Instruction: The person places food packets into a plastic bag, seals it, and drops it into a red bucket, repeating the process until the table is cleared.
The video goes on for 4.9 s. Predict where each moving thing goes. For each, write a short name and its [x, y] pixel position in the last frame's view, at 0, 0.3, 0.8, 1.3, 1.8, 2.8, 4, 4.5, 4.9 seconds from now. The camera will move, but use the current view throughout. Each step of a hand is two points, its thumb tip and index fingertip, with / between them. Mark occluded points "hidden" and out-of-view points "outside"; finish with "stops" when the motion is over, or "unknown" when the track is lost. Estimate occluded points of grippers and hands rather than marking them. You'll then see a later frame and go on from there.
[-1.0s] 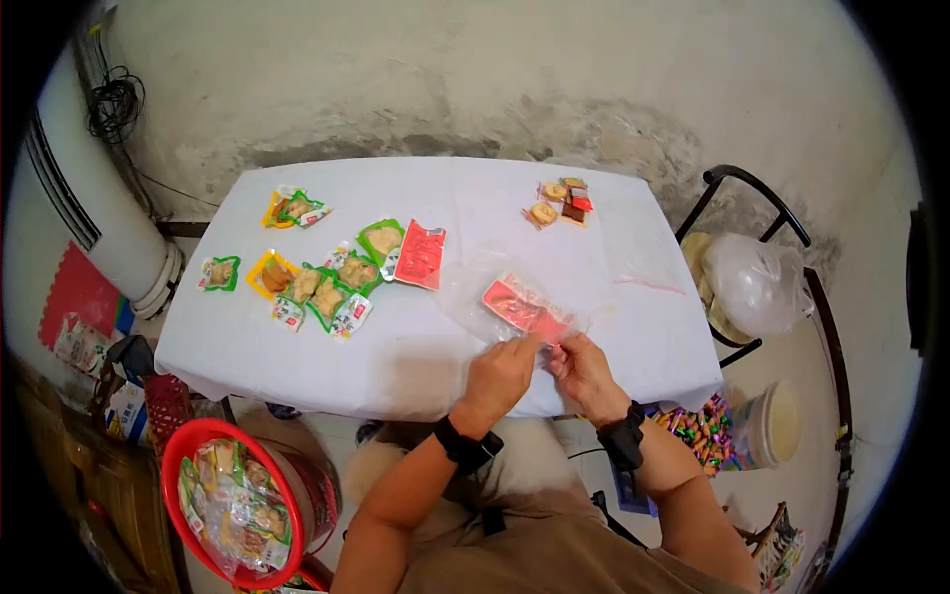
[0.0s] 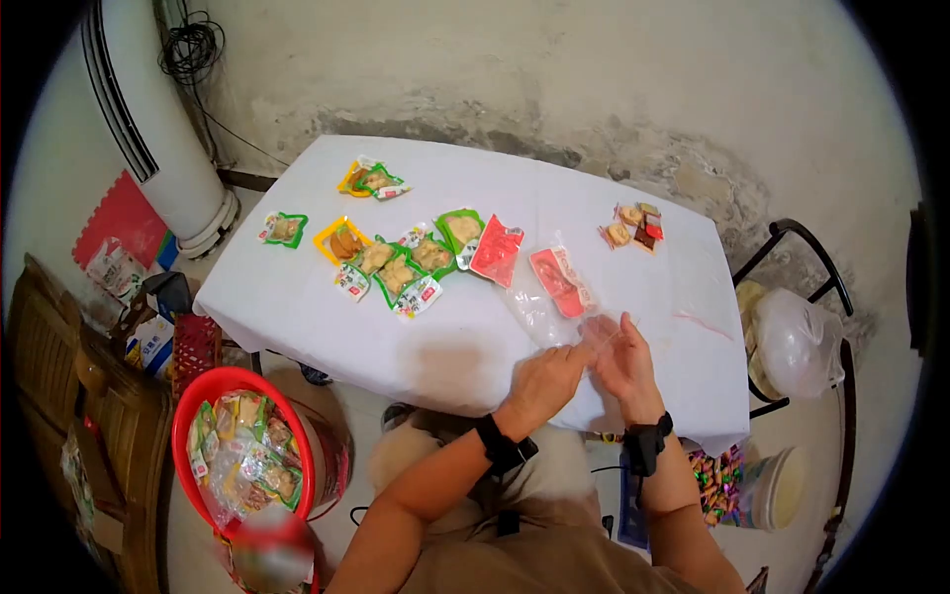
green food packet: [429, 251] [429, 251] [422, 249] [648, 283] [636, 354] [569, 336] [519, 307] stops
yellow food packet: [343, 244] [343, 244] [343, 244] [343, 244] [343, 244] [343, 244] [343, 244] [333, 235] [444, 148]
left hand: [579, 359]/[584, 348] [568, 365]/[570, 356] [560, 374]/[561, 367] [570, 364]/[565, 358] [569, 356]/[563, 355] [592, 370]/[605, 347] [579, 380]/[582, 359] [577, 400]/[583, 367] [573, 379]/[575, 374]
right hand: [630, 313]/[603, 315] [616, 320]/[631, 284] [441, 257]/[436, 251] [666, 282]/[671, 281] [650, 337]/[656, 319] [603, 352]/[603, 352] [489, 256]/[495, 244] [349, 222]/[355, 221] [468, 133]/[458, 145]

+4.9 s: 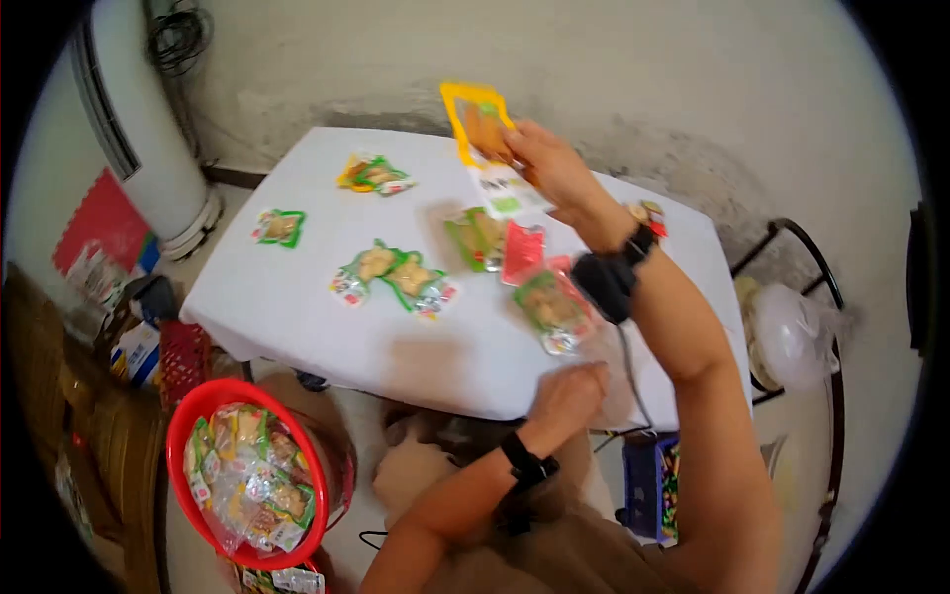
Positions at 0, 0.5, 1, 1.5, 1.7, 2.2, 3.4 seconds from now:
clear plastic bag: [567, 319] [590, 318] [585, 316] [572, 313] [571, 308] [590, 328] [573, 342]
yellow food packet: [487, 141] [645, 400] [601, 346] [571, 317] [556, 303] [572, 326] [572, 326]
left hand: [598, 378]/[599, 373] [610, 361]/[612, 345] [608, 370]/[622, 347] [612, 372]/[621, 349] [612, 371]/[622, 350] [611, 376]/[614, 365] [591, 381]/[594, 367]
right hand: [506, 126]/[492, 138] [653, 393]/[642, 373] [623, 354]/[606, 332] [602, 335]/[587, 310] [583, 329]/[572, 298] [618, 384]/[605, 348] [495, 223]/[504, 217]

